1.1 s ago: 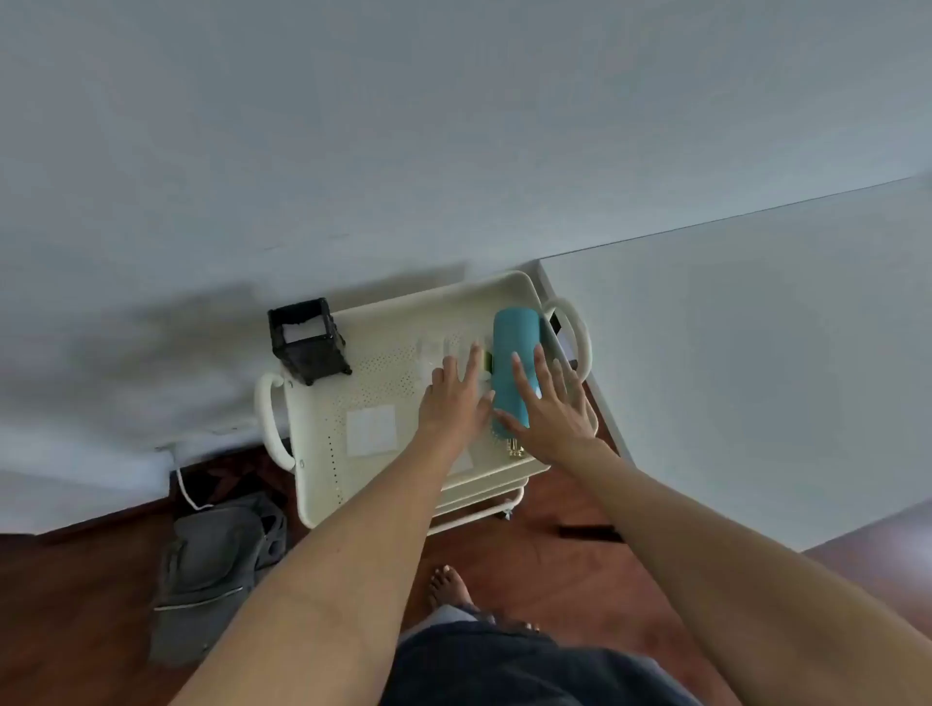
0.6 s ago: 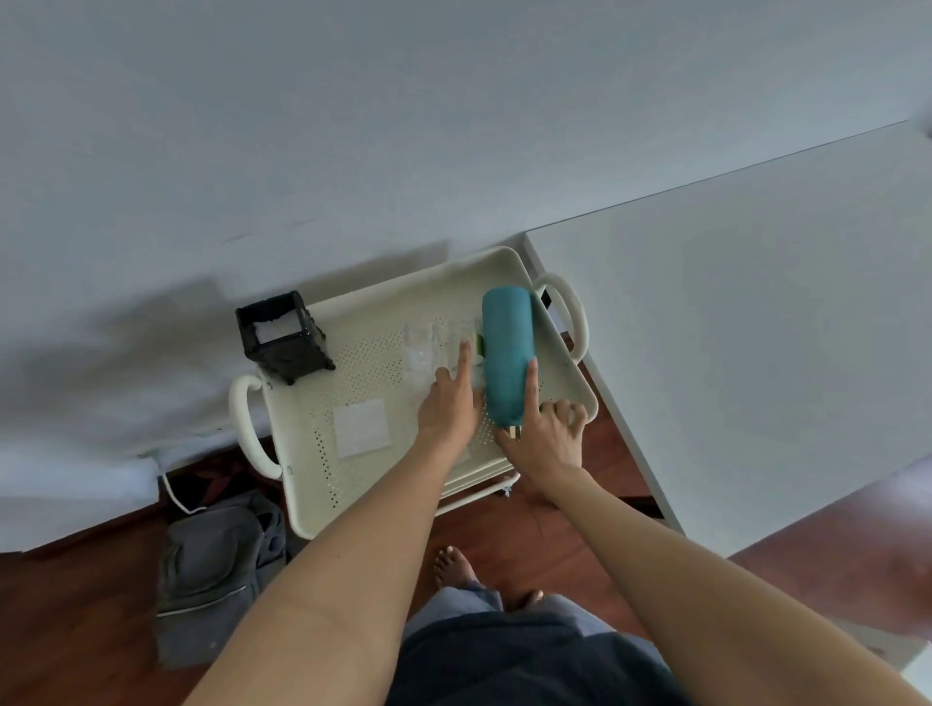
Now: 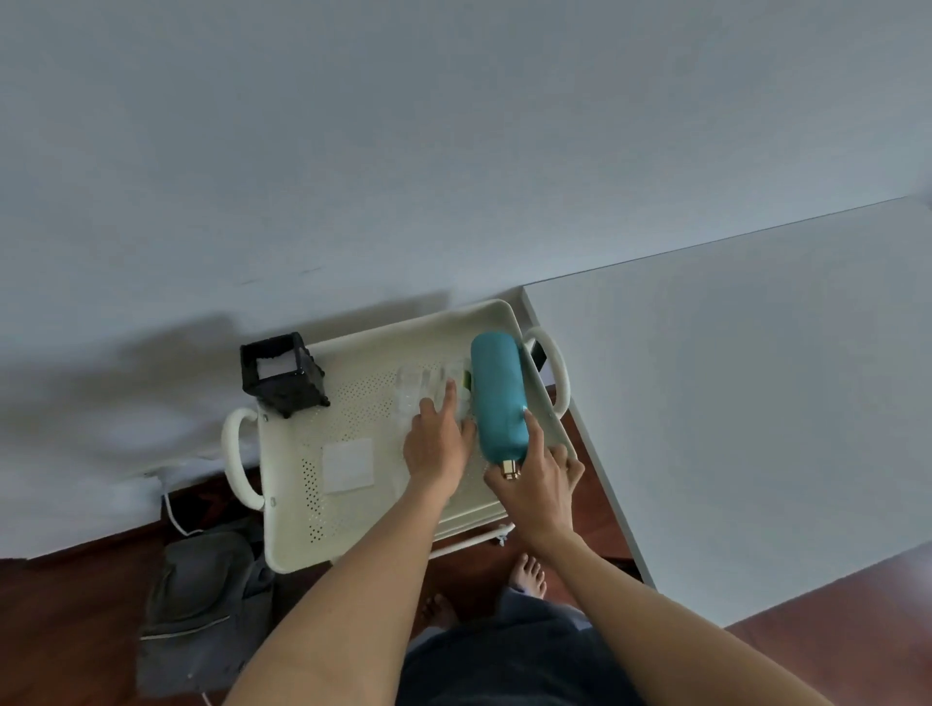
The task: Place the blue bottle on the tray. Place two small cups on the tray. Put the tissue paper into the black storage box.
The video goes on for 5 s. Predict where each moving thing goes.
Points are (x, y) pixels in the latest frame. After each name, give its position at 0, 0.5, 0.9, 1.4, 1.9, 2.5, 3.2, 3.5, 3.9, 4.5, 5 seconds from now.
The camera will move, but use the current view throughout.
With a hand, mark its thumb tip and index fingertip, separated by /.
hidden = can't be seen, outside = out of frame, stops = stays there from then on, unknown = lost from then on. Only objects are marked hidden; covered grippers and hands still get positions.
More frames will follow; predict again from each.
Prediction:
blue bottle with gold cap: (498, 396) (495, 358) (493, 347) (490, 311) (485, 307) (488, 300) stops
small clear cup with white top: (456, 376) (456, 376) (443, 347) (446, 340) (448, 333) stops
small clear cup with white top: (412, 393) (412, 393) (412, 393) (412, 393) (412, 393) (410, 392) (408, 391) (404, 367) (413, 335) stops
left hand: (471, 415)/(447, 376) (454, 381)/(437, 363) (477, 378)/(440, 347) (459, 367)/(424, 339) (457, 332)/(432, 308) (465, 354)/(432, 313) (420, 415)/(380, 388) (409, 376)/(375, 352) (423, 335)/(394, 305) (414, 417)/(383, 393) (426, 489)/(413, 488)
right hand: (488, 468)/(527, 411) (494, 394)/(520, 352) (493, 381)/(516, 342) (491, 301)/(511, 257) (479, 275)/(494, 242) (499, 323)/(529, 266) (522, 358)/(526, 327) (524, 358)/(528, 322) (525, 355)/(529, 320) (496, 399)/(491, 375) (498, 430)/(502, 424)

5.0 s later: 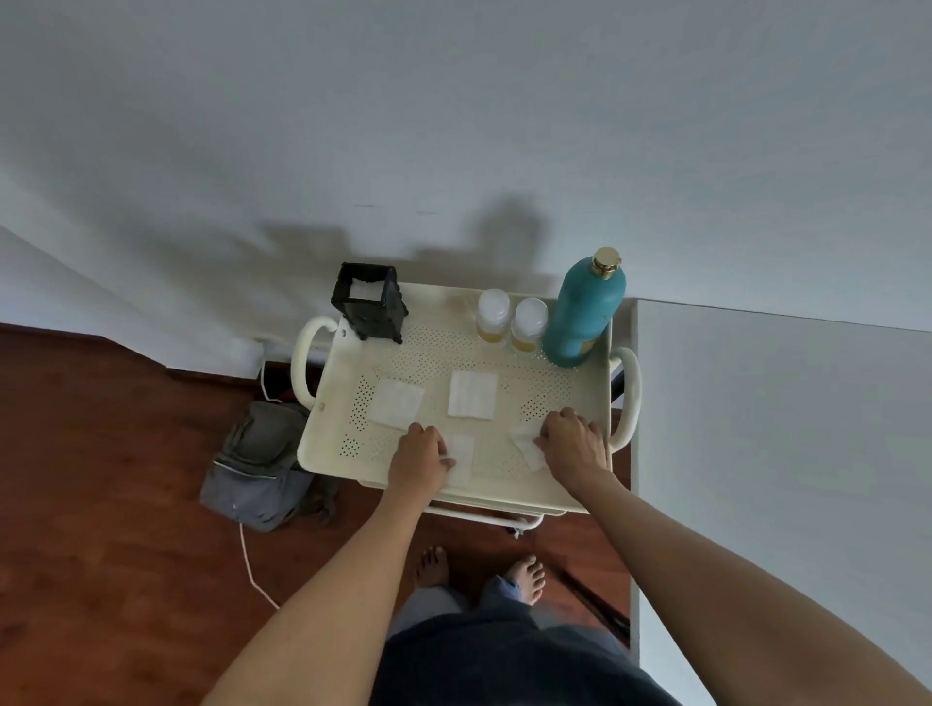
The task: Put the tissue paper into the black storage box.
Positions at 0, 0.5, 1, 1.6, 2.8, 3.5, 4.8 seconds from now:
white tissue square: (529, 445) (431, 334) (349, 281) hidden hidden hidden hidden
white tissue square: (456, 460) (452, 459) (450, 454) (347, 290) (354, 283) hidden hidden
white tissue square: (472, 395) (472, 395) (472, 395) (472, 395) (371, 235) (353, 280) (354, 279)
white tissue square: (396, 403) (396, 403) (396, 403) (396, 403) (396, 403) (396, 403) (373, 252)
left hand: (451, 458)/(440, 451) (443, 453)/(439, 455) (440, 449)/(438, 449) (333, 287)/(333, 287) (330, 293)/(334, 294) (308, 301)/(306, 285) (322, 321)/(310, 284)
right hand: (542, 434)/(550, 431) (442, 318)/(447, 315) (360, 274)/(360, 276) (414, 276)/(417, 276) (381, 245)/(391, 246) (368, 266)/(368, 267) (386, 259)/(395, 256)

